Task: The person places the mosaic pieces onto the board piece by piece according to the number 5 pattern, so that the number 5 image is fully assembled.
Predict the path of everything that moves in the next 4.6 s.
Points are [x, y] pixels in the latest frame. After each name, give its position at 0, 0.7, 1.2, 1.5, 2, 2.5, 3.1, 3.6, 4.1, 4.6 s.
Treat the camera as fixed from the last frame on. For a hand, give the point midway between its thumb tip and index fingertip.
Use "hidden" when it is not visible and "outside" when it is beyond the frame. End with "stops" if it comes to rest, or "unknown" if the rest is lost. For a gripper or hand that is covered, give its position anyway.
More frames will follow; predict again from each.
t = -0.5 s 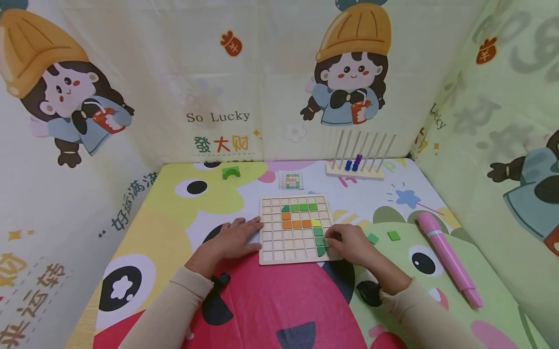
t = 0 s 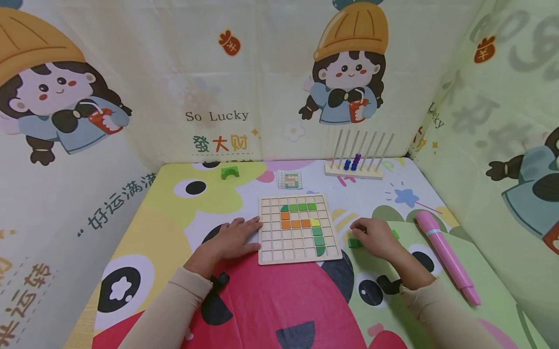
teal-green square mosaic tile: [371, 237] [370, 237] [369, 236] [363, 235] [334, 240] [311, 246] [309, 252] stops
right hand: [354, 232] [373, 240] [374, 240] [365, 237] [334, 242] [312, 249] [309, 253] [307, 253] [324, 248] [347, 247]

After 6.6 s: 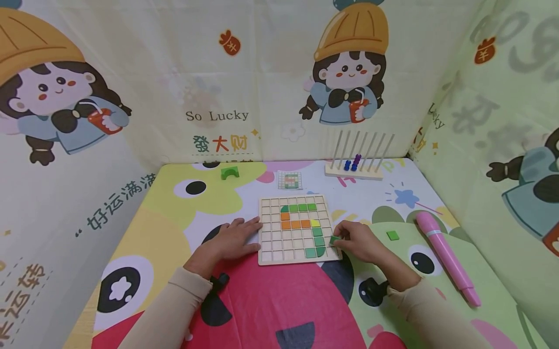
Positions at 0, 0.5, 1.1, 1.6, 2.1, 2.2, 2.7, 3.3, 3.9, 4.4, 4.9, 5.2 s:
teal-green square mosaic tile: [335, 240] [307, 249] [299, 252] stops
teal-green quarter-circle mosaic tile: [363, 245] [363, 245] [363, 245] [363, 245] [363, 245] [363, 245] [362, 244] [361, 244] [362, 241] [355, 242] [329, 242] [305, 247]
right hand: [336, 243] [309, 250] [300, 253] [300, 255] [299, 256] [301, 255] [328, 251] [361, 248] [365, 247] [359, 244] [329, 243] [305, 248]

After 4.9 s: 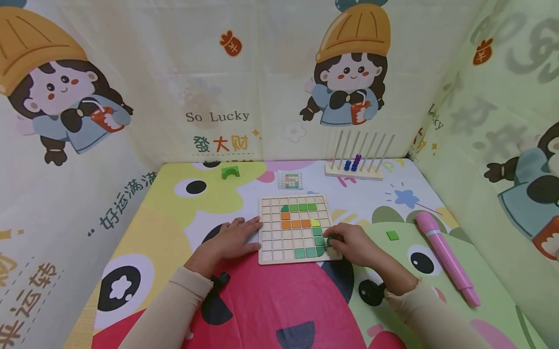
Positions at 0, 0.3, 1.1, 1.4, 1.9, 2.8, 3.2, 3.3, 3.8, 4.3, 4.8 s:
teal-green quarter-circle mosaic tile: [328, 241] [305, 246] [287, 252] stops
bright green square mosaic tile: [392, 236] [392, 236] [392, 236] [392, 236] [392, 236] [392, 236] [392, 235] [391, 235] [391, 235] [387, 233] [359, 232]
right hand: [328, 242] [305, 247] [285, 253] [287, 255] [292, 250] [348, 244] [378, 236] [385, 234] [396, 239] [391, 235] [361, 235]

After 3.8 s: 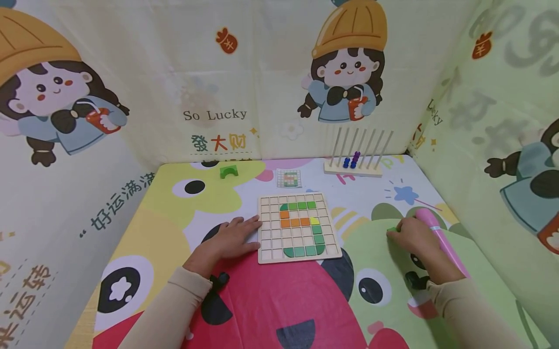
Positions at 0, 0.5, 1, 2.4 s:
bright green square mosaic tile: [390, 231] [387, 229] [358, 228] hidden
right hand: [396, 235] [391, 231] [360, 231] unknown

